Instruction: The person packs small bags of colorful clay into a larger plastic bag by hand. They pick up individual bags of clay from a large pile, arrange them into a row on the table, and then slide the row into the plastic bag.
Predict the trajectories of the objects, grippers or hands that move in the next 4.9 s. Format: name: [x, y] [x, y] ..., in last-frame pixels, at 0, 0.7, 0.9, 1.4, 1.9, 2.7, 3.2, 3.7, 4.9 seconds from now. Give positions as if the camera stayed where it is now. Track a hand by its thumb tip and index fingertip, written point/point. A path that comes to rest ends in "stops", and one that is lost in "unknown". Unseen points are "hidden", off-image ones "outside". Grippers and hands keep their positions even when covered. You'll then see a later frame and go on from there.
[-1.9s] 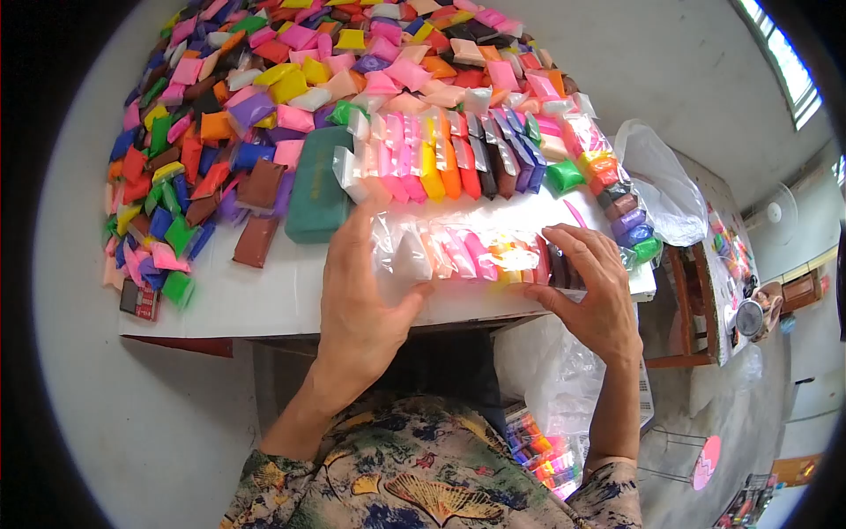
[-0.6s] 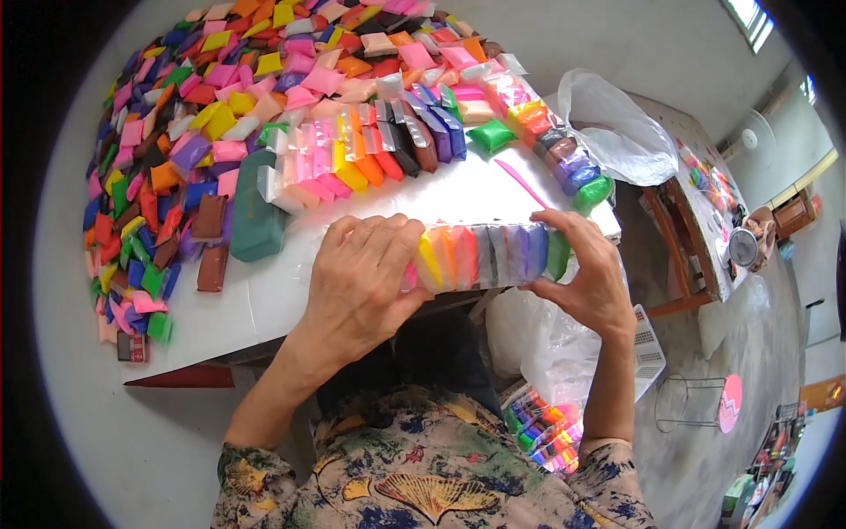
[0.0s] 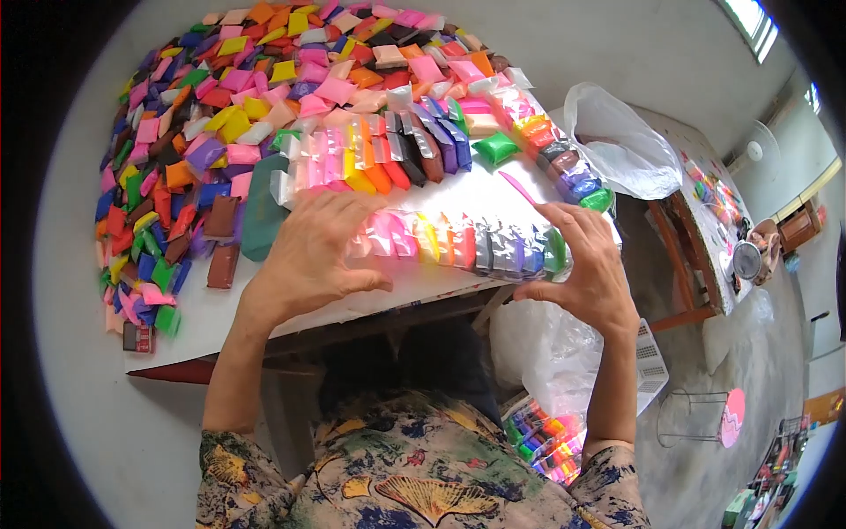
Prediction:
clear bag filled with a row of clay packets: [456, 243] [435, 235] [467, 242] [487, 304] [658, 420] [572, 468] [573, 465] [573, 455] hidden
left hand: [382, 276]/[382, 204] [452, 272]/[464, 196] [443, 269]/[444, 226] [383, 295]/[396, 240] [524, 305]/[541, 283] [506, 284]/[511, 277] [510, 289]/[515, 282] [502, 311]/[527, 297] [381, 295]/[381, 272]
right hand: [516, 290]/[542, 209] [485, 276]/[498, 208] [489, 275]/[501, 223] [513, 325]/[535, 297] [653, 444]/[663, 432] [555, 476]/[561, 480] [550, 473]/[567, 468] [559, 448]/[573, 451] [540, 71]/[545, 63]

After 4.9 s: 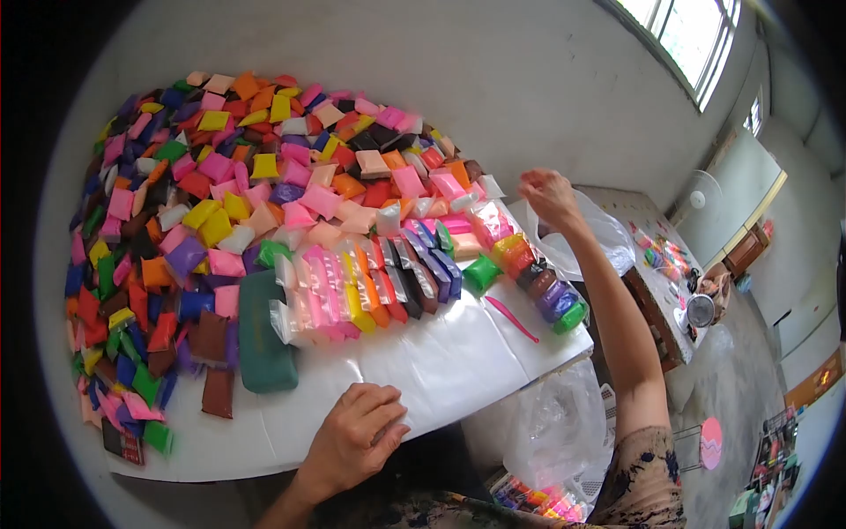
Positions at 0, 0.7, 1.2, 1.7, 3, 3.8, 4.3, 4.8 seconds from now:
brown clay packet: hidden hidden [454, 151] [310, 116] [245, 237] stops
brown and peach clay packets: hidden hidden hidden [445, 157] [457, 173] [451, 163] [321, 164] [342, 196]
right hand: [520, 189]/[522, 178] [486, 192]/[469, 163] [455, 168]/[451, 152] [321, 135]/[326, 111] [448, 171]/[453, 156] [446, 169]/[449, 156] [328, 111]/[343, 89] [409, 197]/[426, 175]

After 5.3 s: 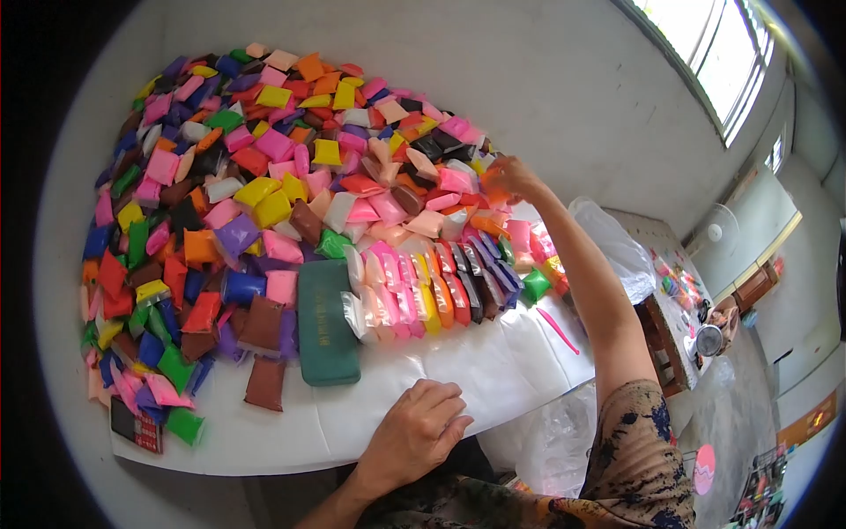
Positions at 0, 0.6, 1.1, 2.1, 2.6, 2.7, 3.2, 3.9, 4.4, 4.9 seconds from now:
orange clay packet: [496, 185] [349, 187] [349, 187] [349, 187] [349, 187] [349, 187] hidden hidden hidden hidden
pink clay packet: hidden [516, 232] [461, 174] [387, 215] [387, 215] [387, 215] hidden hidden hidden hidden
left hand: [466, 425]/[462, 407] [465, 425]/[459, 409] [465, 424]/[460, 408] [451, 442]/[452, 421] unknown
right hand: [478, 180]/[484, 172] [520, 237]/[502, 217] [470, 164]/[474, 146] [487, 148]/[492, 124] unknown

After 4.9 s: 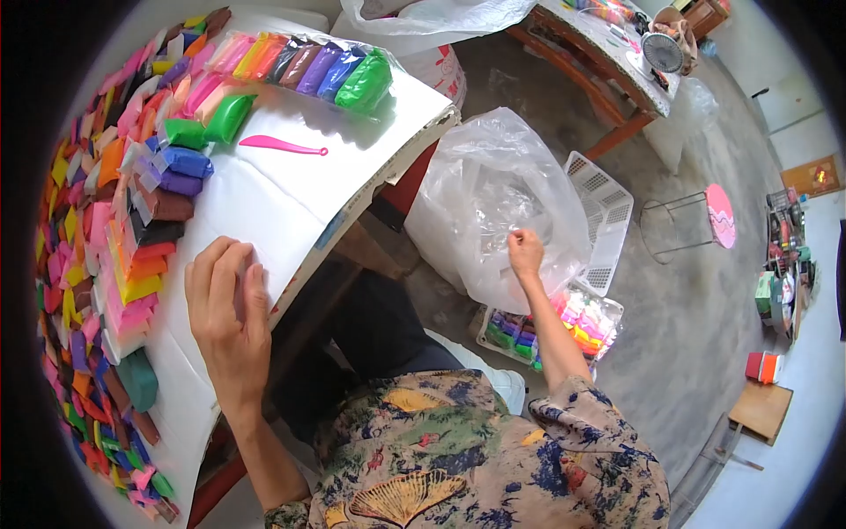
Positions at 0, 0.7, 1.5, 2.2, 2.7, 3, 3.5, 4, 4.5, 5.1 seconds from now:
empty clear plastic bag: [502, 231] [510, 231] [575, 240] [444, 331] [185, 326] [214, 293] [210, 294] [256, 369] [243, 462] [186, 454]
white clay packet: hidden hidden hidden hidden [498, 217] [498, 217] [498, 210] [528, 184] [106, 173] [90, 185]
left hand: [248, 269]/[242, 249] [252, 286]/[243, 263] [420, 366]/[421, 332] [422, 316]/[427, 293] [179, 369]/[160, 329] [190, 343]/[181, 312] [189, 355]/[180, 310] [244, 383]/[240, 351] [253, 496]/[237, 464] [184, 466]/[172, 429]
right hand: [511, 237]/[513, 235] [533, 228]/[532, 221] [609, 239]/[606, 233] [481, 373]/[474, 358] [515, 245]/[517, 231] [502, 225]/[501, 214] [493, 216]/[503, 211] [522, 186]/[517, 166] [64, 262]/[83, 230] unknown

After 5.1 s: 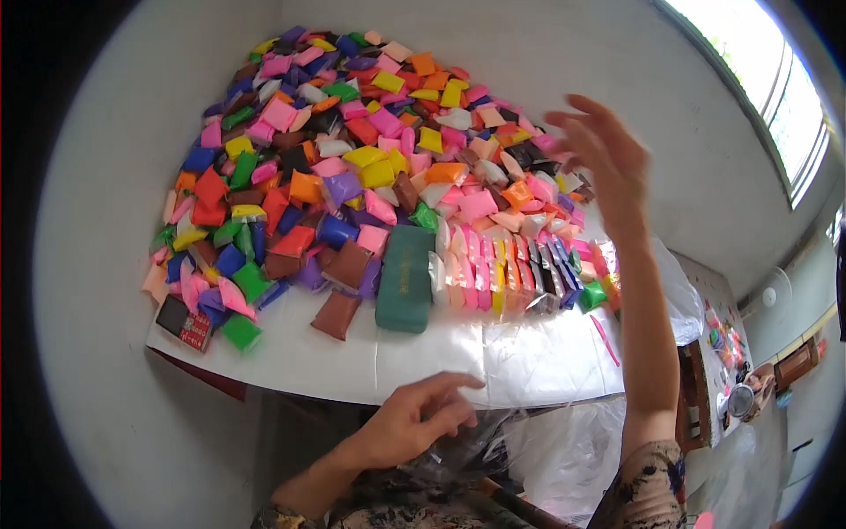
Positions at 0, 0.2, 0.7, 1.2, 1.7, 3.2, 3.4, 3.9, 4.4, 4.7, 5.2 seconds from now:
empty clear plastic bag: [482, 410] [512, 374] [533, 392] [540, 432] [534, 446] [510, 384] [510, 382] [503, 394] [530, 390] [552, 387] [576, 384]
thin-framed eyeglasses: hidden hidden hidden hidden [563, 395] [589, 230] [578, 235] [590, 247] stops
left hand: [468, 412]/[483, 387] [509, 378]/[511, 355] [520, 418]/[521, 401] [516, 447]/[520, 430] [521, 446]/[519, 430] [464, 392]/[477, 378] [464, 393]/[477, 379] [462, 385]/[477, 378] [484, 384]/[510, 370] [480, 406]/[498, 367] [509, 425]/[514, 414]
right hand: [568, 123]/[568, 98] [743, 304]/[739, 224] unknown

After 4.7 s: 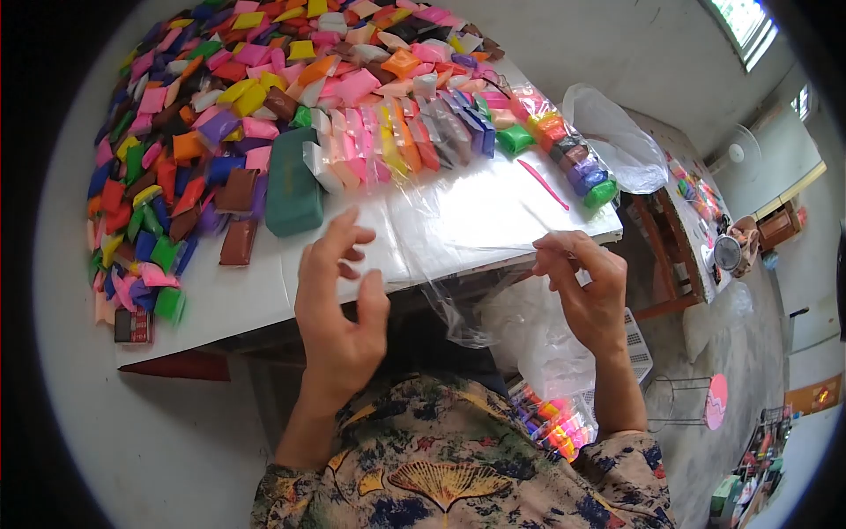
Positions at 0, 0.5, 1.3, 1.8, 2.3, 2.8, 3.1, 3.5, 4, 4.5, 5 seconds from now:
empty clear plastic bag: [469, 238] [495, 226] [466, 294] [438, 255] [401, 268] [409, 278] [417, 284] [400, 280] [411, 272] [407, 274] [421, 282]
left hand: [371, 278]/[374, 224] [421, 295]/[423, 280] [356, 250]/[349, 187] [356, 237]/[340, 178] [344, 259]/[313, 205] [364, 278]/[339, 243] [402, 278]/[373, 235] [368, 294]/[323, 245] [363, 325]/[351, 290] [331, 419]/[330, 415] unknown
right hand: [542, 252]/[538, 245] [579, 239]/[571, 242] [448, 377]/[469, 375] [421, 307]/[420, 269] [423, 267]/[416, 223] [453, 256]/[469, 210] [431, 268]/[445, 223] [445, 252]/[476, 213] [450, 244]/[475, 209] [467, 240]/[481, 203] [474, 234]/[475, 201]

